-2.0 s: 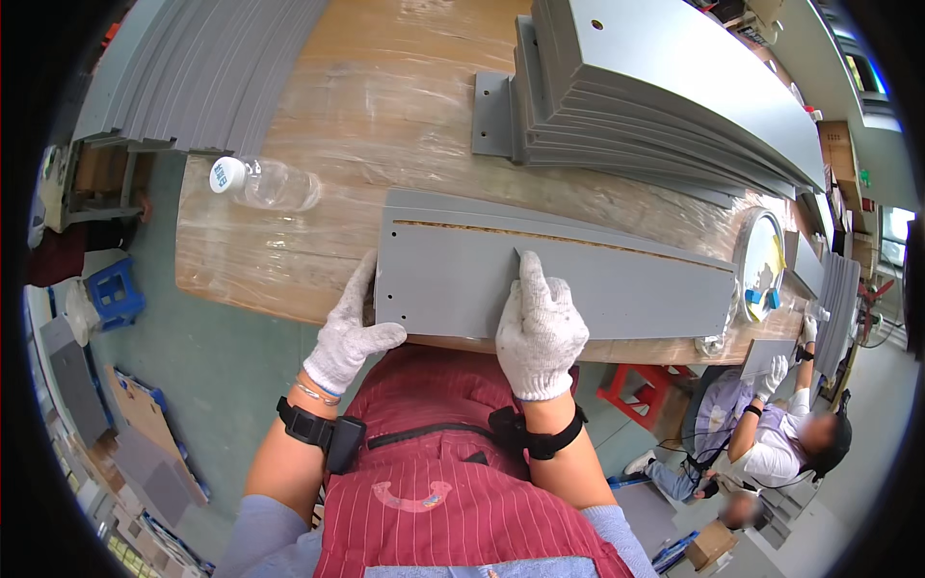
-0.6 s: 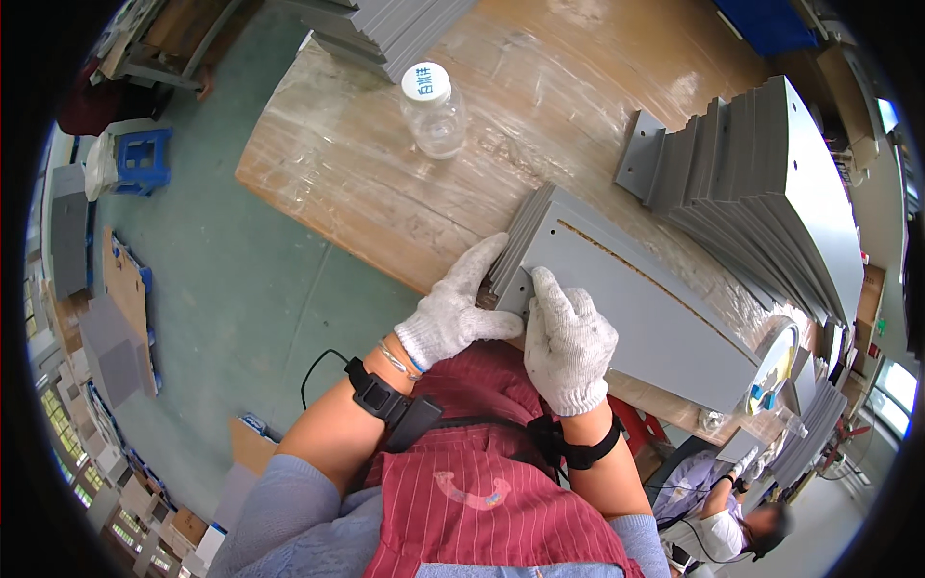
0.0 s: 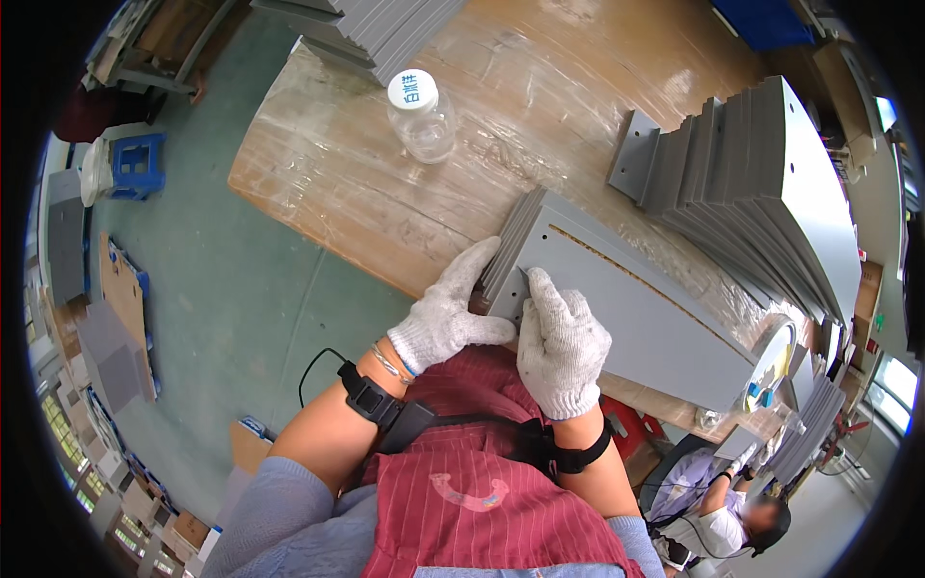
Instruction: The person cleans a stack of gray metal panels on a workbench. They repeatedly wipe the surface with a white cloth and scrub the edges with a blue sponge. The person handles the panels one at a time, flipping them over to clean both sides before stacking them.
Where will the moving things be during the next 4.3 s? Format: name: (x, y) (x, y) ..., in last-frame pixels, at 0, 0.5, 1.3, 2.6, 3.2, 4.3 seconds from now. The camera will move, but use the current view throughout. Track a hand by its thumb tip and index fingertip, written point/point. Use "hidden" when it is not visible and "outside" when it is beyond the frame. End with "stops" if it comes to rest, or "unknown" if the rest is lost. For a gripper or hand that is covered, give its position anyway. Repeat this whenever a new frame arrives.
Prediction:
long gray panel with a groove and end holes: (624, 318) (620, 320) (618, 333) (614, 317) (611, 300) (633, 326)
thin metal scraper blade: (525, 273) (544, 251) (746, 374) (721, 420) (727, 426) hidden
left hand: (504, 332)/(486, 240) (505, 333)/(486, 246) (471, 321)/(464, 234) (381, 240)/(397, 208) (373, 222)/(386, 202) (449, 277)/(455, 224)
right hand: (529, 307)/(533, 273) (542, 286)/(550, 250) (728, 375)/(736, 371) (696, 421)/(713, 413) (704, 425)/(721, 419) (617, 404)/(635, 379)

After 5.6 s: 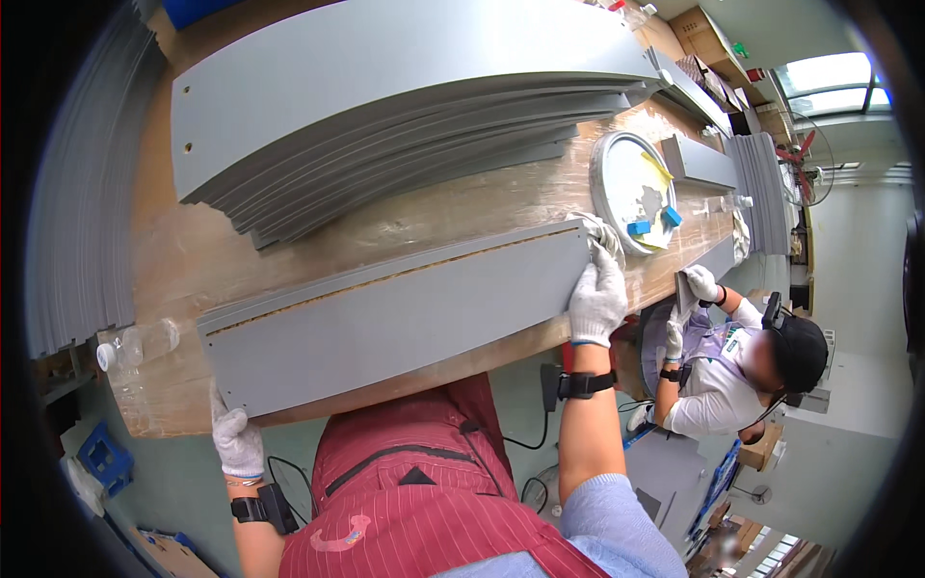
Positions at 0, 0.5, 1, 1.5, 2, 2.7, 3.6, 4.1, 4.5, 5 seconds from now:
long gray panel with a groove and end holes: (405, 318) (413, 313) (336, 329) (336, 329) (336, 329) (336, 329) (336, 329) (348, 316) (351, 308) (354, 301)
white cloth: (603, 238) (603, 238) (612, 324) (410, 299) (410, 299) (416, 303) (191, 432) (144, 424) (138, 415) (127, 411)
clear plastic bottle with white cap: (140, 345) (140, 345) (140, 345) (152, 357) (276, 465) (156, 425) (127, 395) stops
left hand: (241, 416)/(224, 367) (223, 410)/(215, 375) (182, 388)/(162, 377) (179, 371)/(166, 333) (304, 478)/(330, 445) (196, 433)/(180, 397) (262, 402)/(241, 376) stops
right hand: (574, 270)/(583, 252) (586, 235)/(592, 211) (643, 273)/(643, 272) (472, 271)/(466, 246) (468, 264)/(471, 249) (470, 263)/(472, 250) (273, 359)/(253, 341) (250, 394)/(227, 385) (241, 373)/(217, 363) (231, 372)/(208, 363)

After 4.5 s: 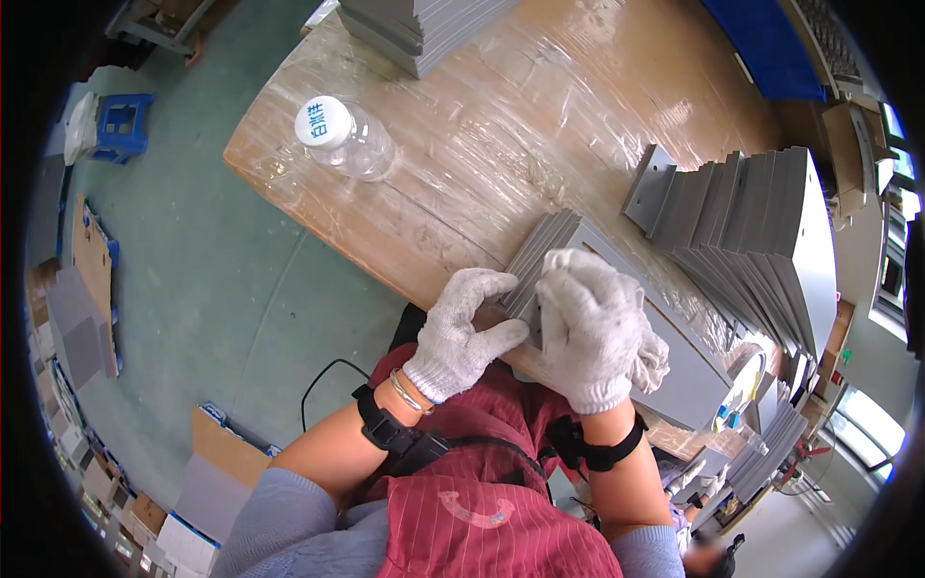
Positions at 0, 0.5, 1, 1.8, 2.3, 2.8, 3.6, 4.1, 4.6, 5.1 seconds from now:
long gray panel with a groove and end holes: (672, 347) (679, 346) (674, 348) (642, 323) (645, 340) (649, 342) (648, 339) (651, 349) (653, 352) (668, 365)
white cloth: (629, 318) (637, 311) (640, 332) (649, 360) (594, 337) (593, 318) (590, 296) (613, 313) (660, 378) (676, 341)
left hand: (517, 329)/(508, 281) (515, 329)/(505, 285) (515, 331)/(504, 287) (511, 316)/(510, 275) (579, 249)/(594, 225) (578, 249)/(594, 228) (580, 251)/(594, 227) (569, 245)/(585, 223) (552, 232)/(567, 203) (516, 208)/(524, 178)
right hand: (553, 297)/(552, 270) (548, 289)/(551, 265) (552, 293)/(554, 273) (586, 358)/(589, 347) (507, 334)/(506, 308) (542, 316)/(546, 290) (550, 297)/(555, 275) (562, 315)/(571, 298) (694, 336)/(699, 332) (636, 310)/(646, 290)

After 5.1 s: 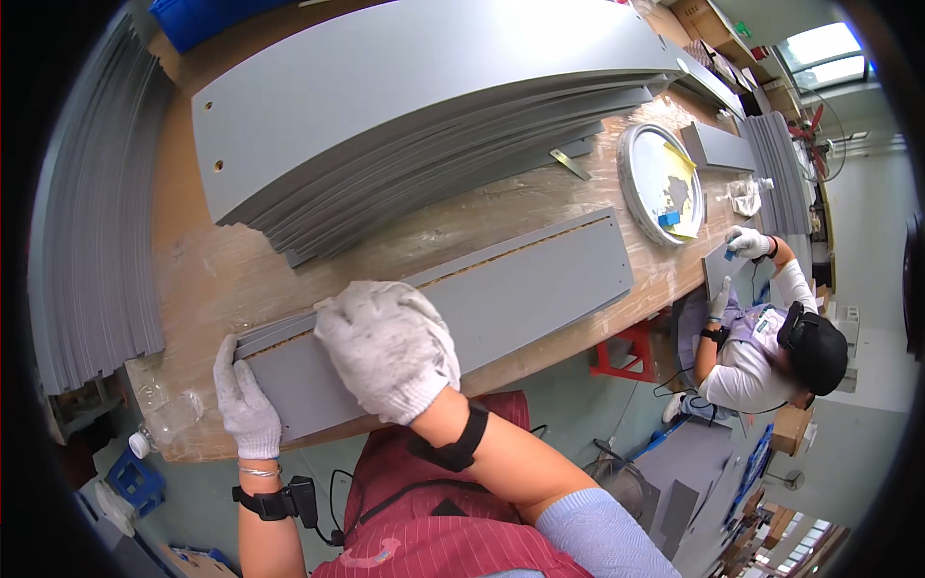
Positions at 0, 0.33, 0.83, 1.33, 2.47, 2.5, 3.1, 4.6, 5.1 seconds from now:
long gray panel with a groove and end holes: (470, 311) (488, 306) (576, 283) (585, 278) (571, 335) (567, 341) (508, 394) (563, 289) (541, 296)
white cloth: (405, 311) (638, 313) (583, 250) (611, 297) (619, 295) (623, 288) (624, 350) (603, 293) (705, 326)
left hand: (237, 363)/(229, 338) (236, 360)/(222, 334) (375, 324)/(346, 287) (380, 319)/(350, 282) (409, 351)/(375, 311) (414, 357)/(376, 315) (342, 412)/(366, 361) (333, 323)/(319, 288) (338, 323)/(324, 289)
right hand: (346, 332)/(339, 308) (670, 271)/(673, 268) (526, 242)/(527, 231) (567, 310)/(570, 291) (567, 305)/(568, 292) (582, 291)/(584, 280) (653, 339)/(654, 333) (629, 220)/(631, 221) (724, 290)/(719, 273)

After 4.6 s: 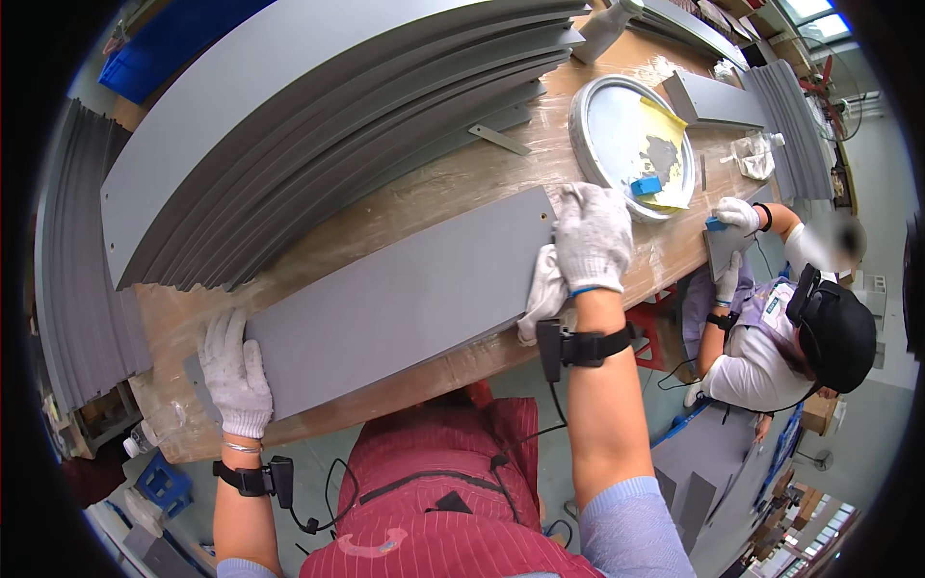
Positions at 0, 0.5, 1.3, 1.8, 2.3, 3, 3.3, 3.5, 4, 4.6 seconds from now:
long gray panel with a groove and end holes: (390, 311) (314, 332) (255, 376) (206, 396) (203, 404) (191, 400) (267, 383) (315, 346) (391, 304) hidden
white cloth: (546, 286) (664, 331) (272, 364) (288, 366) (210, 452) (214, 449) (252, 363) (397, 314) (602, 268) (607, 271)
left hand: (251, 343)/(239, 313) (255, 343)/(242, 313) (294, 420)/(263, 380) (286, 430)/(228, 376) (259, 419)/(230, 372) (229, 442)/(206, 412) (238, 385)/(212, 348) (251, 376)/(217, 345) (272, 365)/(228, 336) unknown
right hand: (569, 195)/(577, 195) (692, 280)/(688, 254) (223, 408)/(203, 384) (302, 321)/(303, 280) (223, 438)/(195, 421) (202, 451)/(179, 432) (251, 400)/(234, 368) (388, 314)/(398, 290) (623, 230)/(637, 214) (636, 193)/(660, 176)

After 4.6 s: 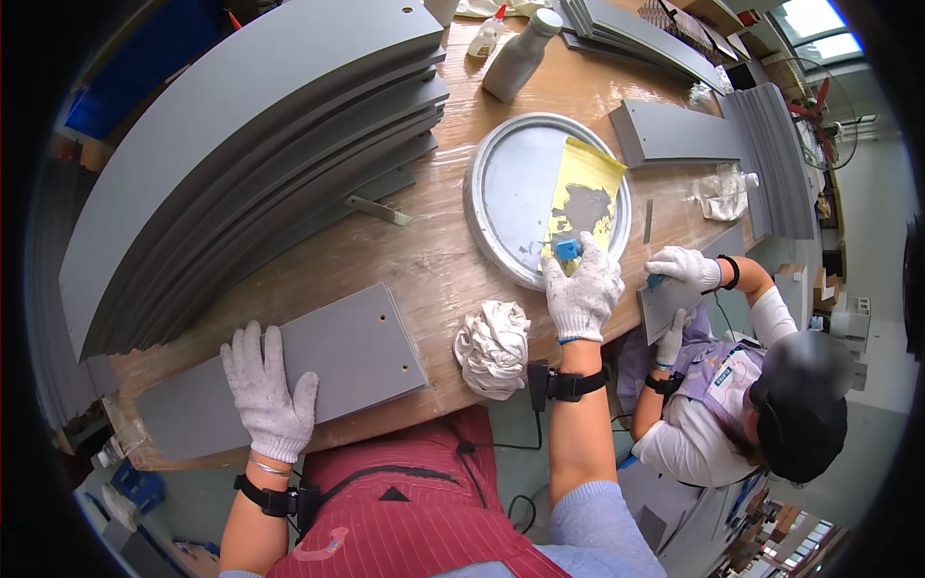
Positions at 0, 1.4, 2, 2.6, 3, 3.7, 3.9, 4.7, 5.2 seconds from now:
long gray panel with a groove and end holes: hidden (245, 386) (236, 390) (233, 386) (224, 385) hidden hidden hidden (201, 421)
blue sponge block: (567, 250) (601, 219) (197, 303) (131, 399) (127, 436) (160, 471) (156, 463) (144, 440) (61, 343)
right hand: (552, 257)/(585, 236) (602, 214)/(620, 204) (192, 322)/(212, 253) (144, 408)/(123, 360) (142, 441)/(117, 419) (170, 469)/(157, 463) (164, 461)/(152, 456) (152, 436)/(140, 432) (63, 367)/(48, 325)

